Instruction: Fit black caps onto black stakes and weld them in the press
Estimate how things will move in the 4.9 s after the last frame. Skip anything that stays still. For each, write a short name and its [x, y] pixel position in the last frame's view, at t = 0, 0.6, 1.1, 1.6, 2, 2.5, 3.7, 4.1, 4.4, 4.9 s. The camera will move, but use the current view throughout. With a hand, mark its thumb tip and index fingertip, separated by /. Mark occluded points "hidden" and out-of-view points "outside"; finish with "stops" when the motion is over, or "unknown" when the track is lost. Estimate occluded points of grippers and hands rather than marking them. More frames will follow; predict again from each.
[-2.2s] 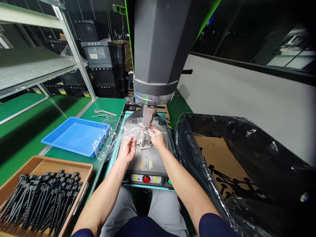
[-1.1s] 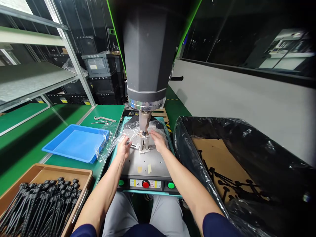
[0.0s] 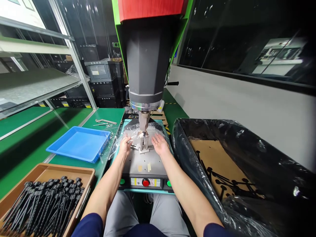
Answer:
left hand: [130, 137]/[128, 137] [127, 135]/[127, 136] [133, 139]/[132, 140] [130, 140]/[131, 140] [122, 168]/[120, 165] [120, 178]/[116, 171] [124, 141]/[128, 143] [134, 138]/[135, 141] [135, 138]/[135, 140] [134, 135]/[134, 137]
right hand: [159, 136]/[158, 134] [158, 133]/[151, 136] [153, 135]/[150, 135] [155, 135]/[149, 138] [164, 170]/[165, 170] [169, 183]/[172, 186] [158, 143]/[159, 140] [149, 139]/[149, 136] [146, 137]/[147, 133] [144, 137]/[144, 134]

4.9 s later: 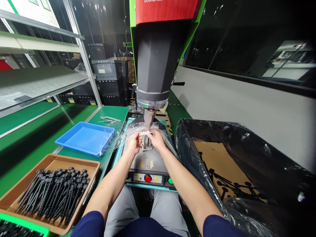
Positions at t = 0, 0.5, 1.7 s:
black plastic stake: [149, 138] [150, 160] [141, 170]
left hand: [139, 133]/[139, 134] [142, 157]/[141, 155] [141, 177]/[140, 176]
right hand: [148, 135]/[149, 132] [147, 161]/[150, 156] [136, 171]/[139, 172]

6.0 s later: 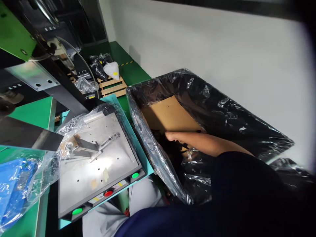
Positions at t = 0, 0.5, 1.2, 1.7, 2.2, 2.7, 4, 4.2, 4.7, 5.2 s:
clear plastic film: [65, 144] [65, 144] [65, 144] [65, 144] [65, 144] [65, 144] [65, 144] [65, 155] [58, 160] [54, 163]
black plastic stake: hidden [165, 133] [134, 232] outside outside [90, 236] [94, 176] [91, 154] [84, 143] [80, 143]

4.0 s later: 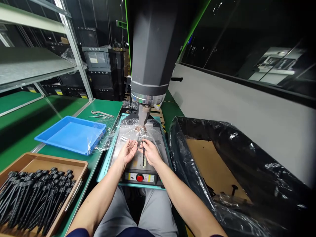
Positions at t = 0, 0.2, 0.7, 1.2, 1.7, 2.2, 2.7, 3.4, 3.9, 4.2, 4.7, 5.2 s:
black plastic stake: [144, 153] [146, 139] [145, 131] [143, 130] [141, 133] stops
left hand: [130, 139]/[132, 141] [132, 141]/[130, 141] [133, 139]/[131, 139] [133, 138]/[131, 138] [132, 139]/[128, 135] [126, 135]/[116, 128] [126, 139]/[123, 138] [145, 130]/[142, 123] [143, 135]/[143, 128] [143, 136]/[143, 128] [141, 136]/[142, 128] [140, 136]/[142, 127]
right hand: [142, 142]/[142, 139] [143, 139]/[144, 135] [142, 131]/[142, 128] [142, 129]/[141, 128] [146, 137]/[146, 133] [149, 136]/[148, 132] [148, 147]/[146, 144] [144, 159]/[142, 154] [156, 143]/[151, 143] [156, 142]/[154, 141] stops

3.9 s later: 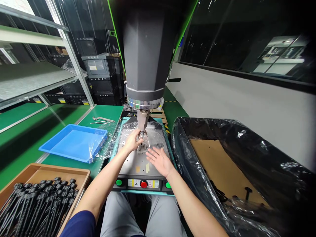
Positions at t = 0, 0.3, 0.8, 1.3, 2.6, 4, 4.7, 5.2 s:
black plastic stake: [143, 138] [143, 138] [142, 138] [142, 138] [142, 141] [142, 141] [142, 138] [144, 155]
left hand: [144, 140]/[144, 133] [144, 141]/[143, 132] [142, 141]/[143, 133] [141, 141]/[142, 131] [125, 183]/[122, 187] [129, 143]/[129, 142] [129, 138]/[127, 134] [130, 141]/[127, 138]
right hand: [158, 147]/[153, 148] [158, 146]/[157, 145] [158, 144]/[156, 143] [158, 145]/[156, 143] [167, 189]/[166, 190] [146, 144]/[148, 140] [142, 136]/[142, 131] [142, 154]/[143, 148]

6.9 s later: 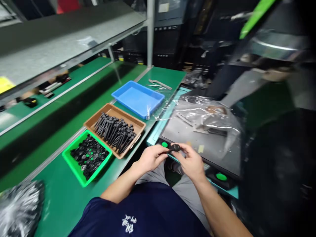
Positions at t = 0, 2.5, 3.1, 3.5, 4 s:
black plastic stake: hidden outside [205, 173] [193, 169] [193, 165]
black plastic cap: hidden [148, 151] [197, 165] [188, 163] [191, 159]
left hand: [167, 155]/[171, 153] [151, 156]/[150, 149] [195, 169]/[201, 160] [187, 168]/[193, 161] [190, 161]/[196, 156]
right hand: [172, 150]/[173, 146] outside [208, 180]/[204, 184] [196, 174]/[190, 172] [193, 165]/[189, 173]

